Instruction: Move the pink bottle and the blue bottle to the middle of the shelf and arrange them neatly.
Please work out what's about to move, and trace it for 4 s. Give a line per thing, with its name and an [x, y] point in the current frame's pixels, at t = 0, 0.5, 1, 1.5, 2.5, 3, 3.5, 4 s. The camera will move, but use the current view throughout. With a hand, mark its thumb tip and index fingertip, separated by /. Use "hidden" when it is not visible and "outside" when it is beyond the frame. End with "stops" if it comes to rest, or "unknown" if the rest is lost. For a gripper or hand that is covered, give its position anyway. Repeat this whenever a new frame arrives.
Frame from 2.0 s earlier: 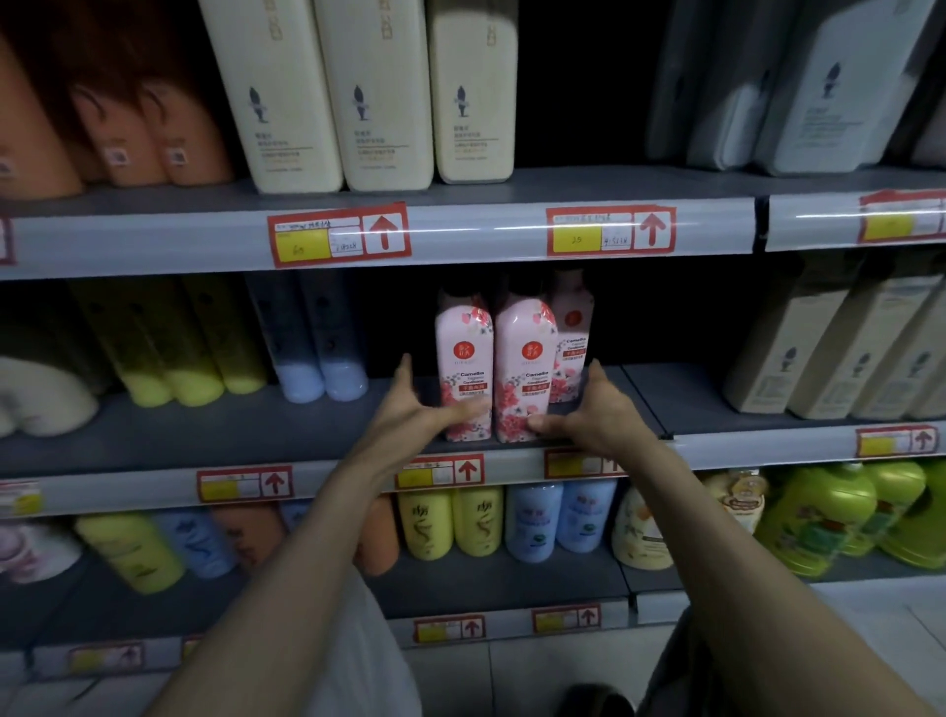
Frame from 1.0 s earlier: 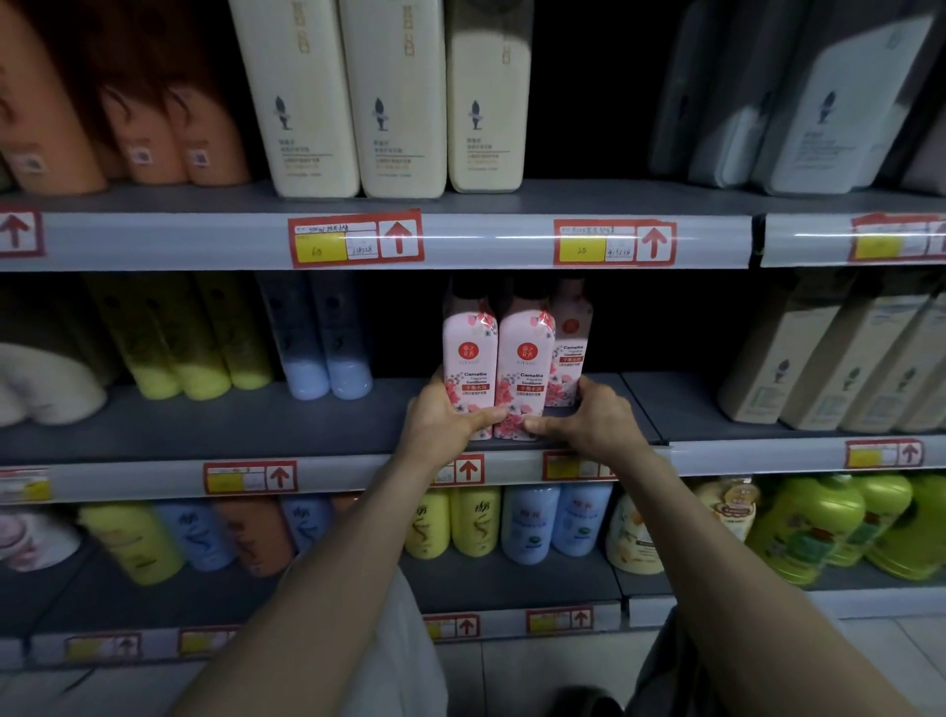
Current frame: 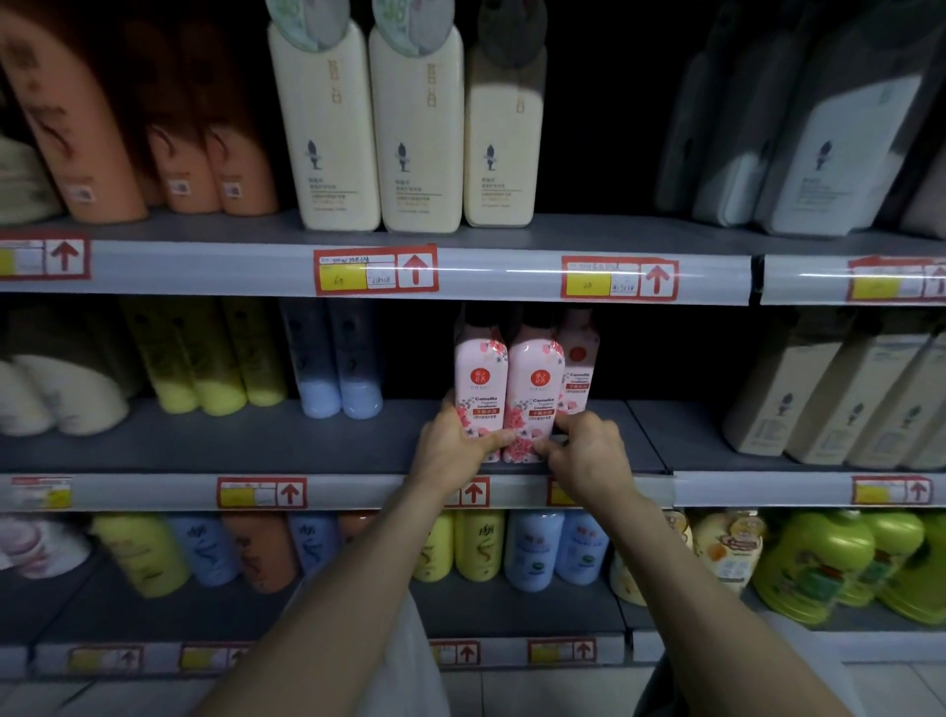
orange pump bottle: [263, 550] [263, 550] [263, 550] [263, 550] [263, 550] [259, 552] [255, 554] [345, 594]
blue pump bottle: [532, 548] [532, 548] [532, 548] [532, 548] [532, 539] [531, 560] [535, 560] [559, 576]
left hand: [514, 436]/[484, 404] [484, 439]/[427, 389] [395, 441]/[402, 447] [380, 677]/[356, 650] [278, 594]/[218, 609] unknown
right hand: [536, 439]/[543, 435] [532, 421]/[570, 462] [433, 487]/[481, 511] [470, 623]/[475, 626] [508, 523]/[584, 531] [503, 560]/[567, 568] [511, 563]/[571, 550] [529, 579]/[592, 574]

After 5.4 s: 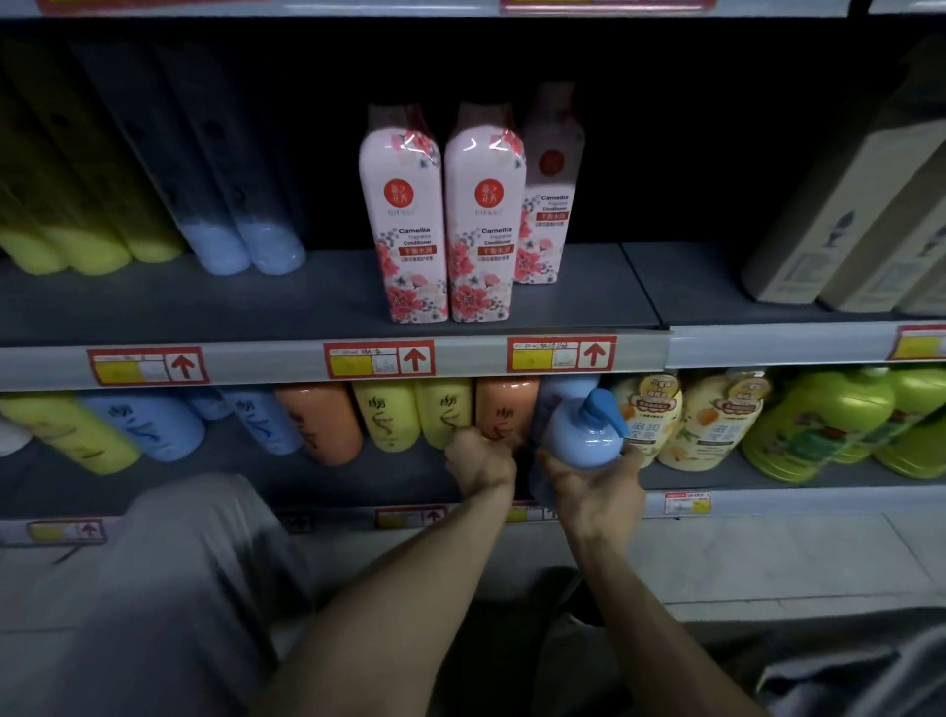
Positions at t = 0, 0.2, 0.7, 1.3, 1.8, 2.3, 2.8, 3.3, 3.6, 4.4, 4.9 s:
blue pump bottle: [579, 441] [581, 439] [481, 449] [218, 448] [151, 432] [146, 432] [145, 431] [155, 419] [151, 417] [167, 420] [167, 420]
left hand: [522, 434]/[498, 437] [519, 431]/[496, 433] [450, 522]/[440, 461] [239, 504]/[236, 485] [194, 465]/[164, 426] [209, 469]/[149, 430] [200, 476]/[185, 450] [186, 473]/[203, 460] [194, 468]/[196, 445] [297, 477]/[305, 422] [321, 477]/[300, 456]
right hand: [546, 448]/[604, 451] [546, 445]/[605, 450] [447, 470]/[508, 444] [203, 486]/[268, 439] [173, 482]/[220, 418] [167, 497]/[207, 423] [160, 480]/[187, 456] [190, 469]/[191, 447] [207, 465]/[194, 454] [338, 489]/[325, 430] [435, 466]/[445, 475]

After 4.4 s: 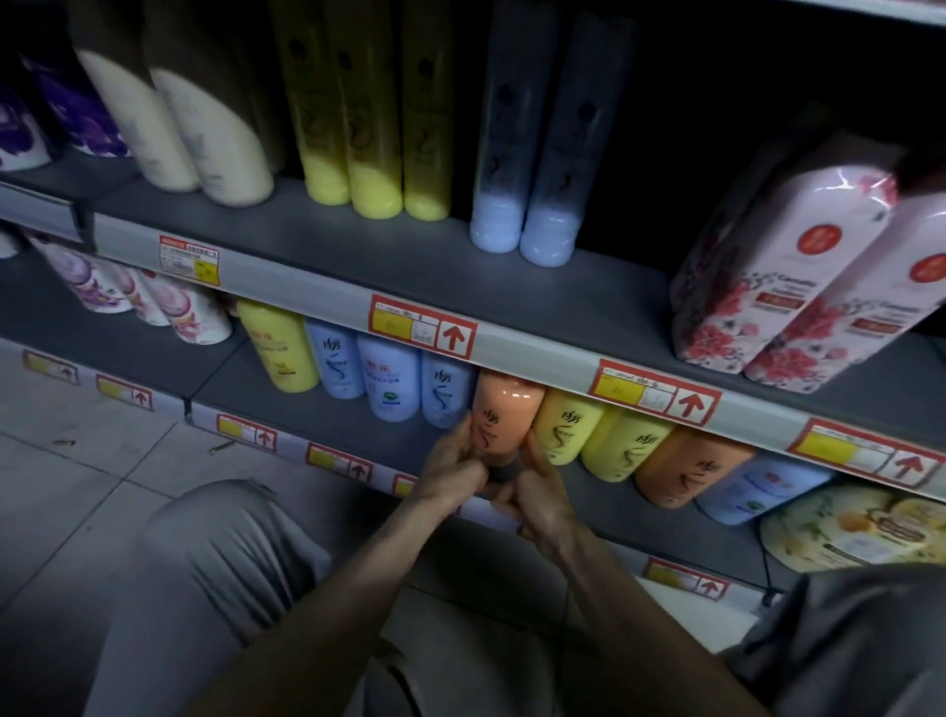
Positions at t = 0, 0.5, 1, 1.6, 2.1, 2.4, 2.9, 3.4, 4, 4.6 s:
orange pump bottle: [503, 415] [505, 434] [502, 433] [504, 431] [502, 431] [505, 424] [484, 424] [408, 408] [397, 409] [396, 409]
blue pump bottle: [760, 488] [760, 488] [766, 478] [768, 488] [772, 498] [772, 501] [731, 505] [602, 463] [491, 410] [497, 408]
left hand: [487, 468]/[500, 414] [504, 474]/[482, 444] [520, 476]/[486, 447] [519, 481]/[491, 452] [512, 483]/[488, 454] [539, 474]/[483, 420] [522, 468]/[474, 431] [447, 446]/[403, 424] [439, 448]/[389, 421] [432, 449]/[385, 416]
right hand: [515, 492]/[509, 425] [615, 502]/[607, 510] [714, 483]/[763, 491] [727, 489]/[773, 510] [734, 505]/[781, 540] [724, 511]/[805, 527] [684, 525]/[765, 538] [566, 489]/[627, 478] [449, 431]/[527, 421] [478, 425]/[474, 455]

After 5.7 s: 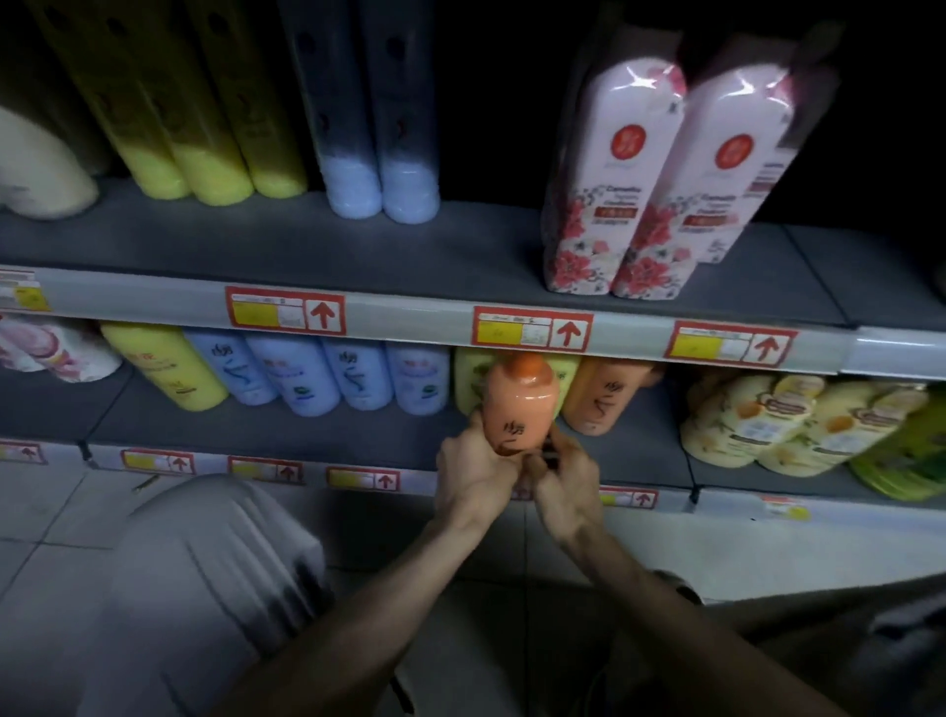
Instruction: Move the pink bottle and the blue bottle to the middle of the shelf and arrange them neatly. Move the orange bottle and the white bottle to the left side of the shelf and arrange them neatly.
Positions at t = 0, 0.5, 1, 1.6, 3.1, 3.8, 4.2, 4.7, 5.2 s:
orange pump bottle: [519, 407] [666, 427] [685, 418] [674, 400] stops
pink floral conditioner bottle: [770, 166] [770, 166] [770, 166] [770, 166] [770, 166] [770, 166] [767, 162] [747, 165] [759, 178]
left hand: [523, 449]/[499, 422] [674, 475]/[637, 438] [660, 463]/[654, 432] [654, 438]/[661, 426] [595, 250]/[534, 157] [600, 275]/[602, 217] [643, 365]/[667, 343] [704, 365]/[684, 313] [771, 343]/[832, 264]
right hand: [532, 460]/[525, 447] [678, 475]/[663, 476] [716, 454]/[695, 450] [685, 427]/[676, 430] [692, 277]/[706, 259] [711, 238]/[714, 238] [711, 235]/[735, 220] [718, 218]/[727, 216] [737, 238]/[751, 221]

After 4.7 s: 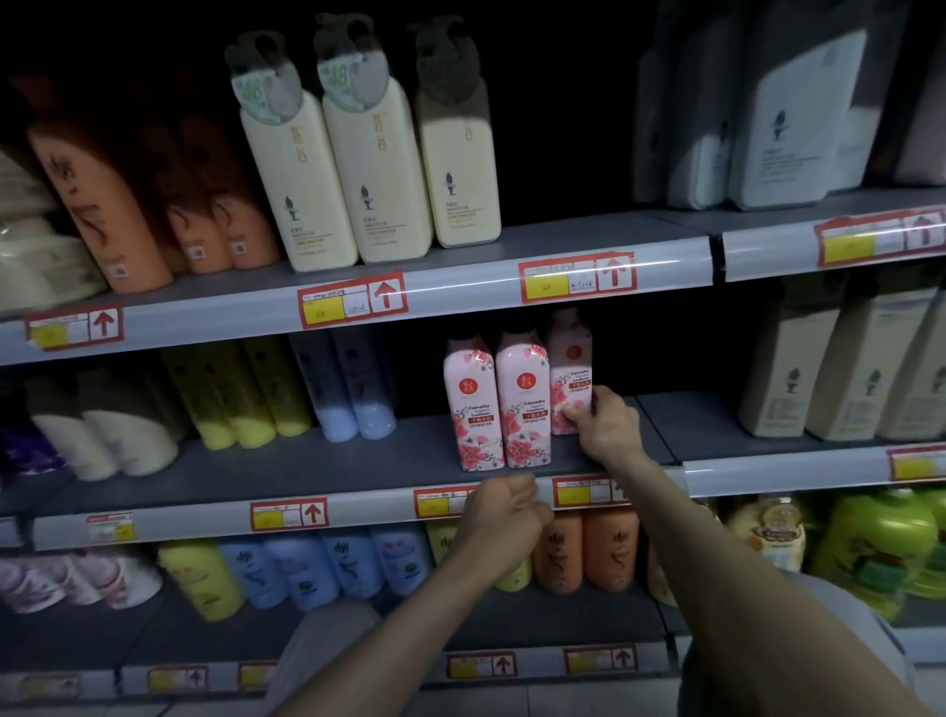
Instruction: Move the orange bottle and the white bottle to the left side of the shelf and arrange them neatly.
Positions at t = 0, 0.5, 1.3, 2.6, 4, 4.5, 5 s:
pink floral conditioner bottle: [571, 373] [572, 380] [576, 392] [584, 396] hidden hidden hidden
tall yellow bottle: [278, 386] [278, 386] [278, 386] [278, 386] [278, 386] [268, 390] [258, 391]
left hand: [550, 506]/[541, 473] [584, 485]/[592, 432] [580, 497]/[606, 453] [317, 436]/[330, 428] [252, 428]/[211, 439] [248, 440]/[265, 417] [250, 458]/[269, 418]
right hand: [566, 405]/[579, 400] [571, 417]/[587, 403] [559, 436]/[582, 418] [363, 442]/[382, 426] [255, 446]/[278, 437] [279, 442]/[285, 435] [277, 457]/[273, 441]

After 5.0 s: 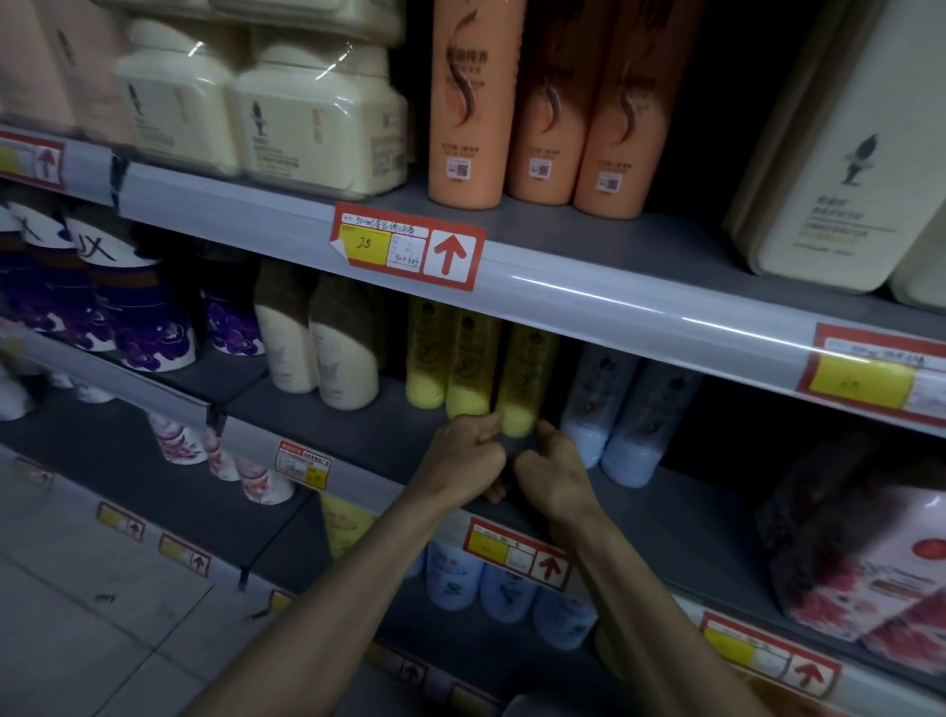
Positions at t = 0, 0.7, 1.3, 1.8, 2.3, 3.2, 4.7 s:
left hand: [483, 458]/[504, 406] [293, 396]/[299, 378] [304, 384]/[282, 355] [234, 350]/[166, 295] outside outside [474, 188]/[462, 163]
right hand: [511, 468]/[500, 437] [419, 445]/[422, 421] [301, 435]/[343, 378] [293, 427]/[293, 408] [272, 74]/outside [236, 100]/[297, 81] [454, 180]/[480, 141]

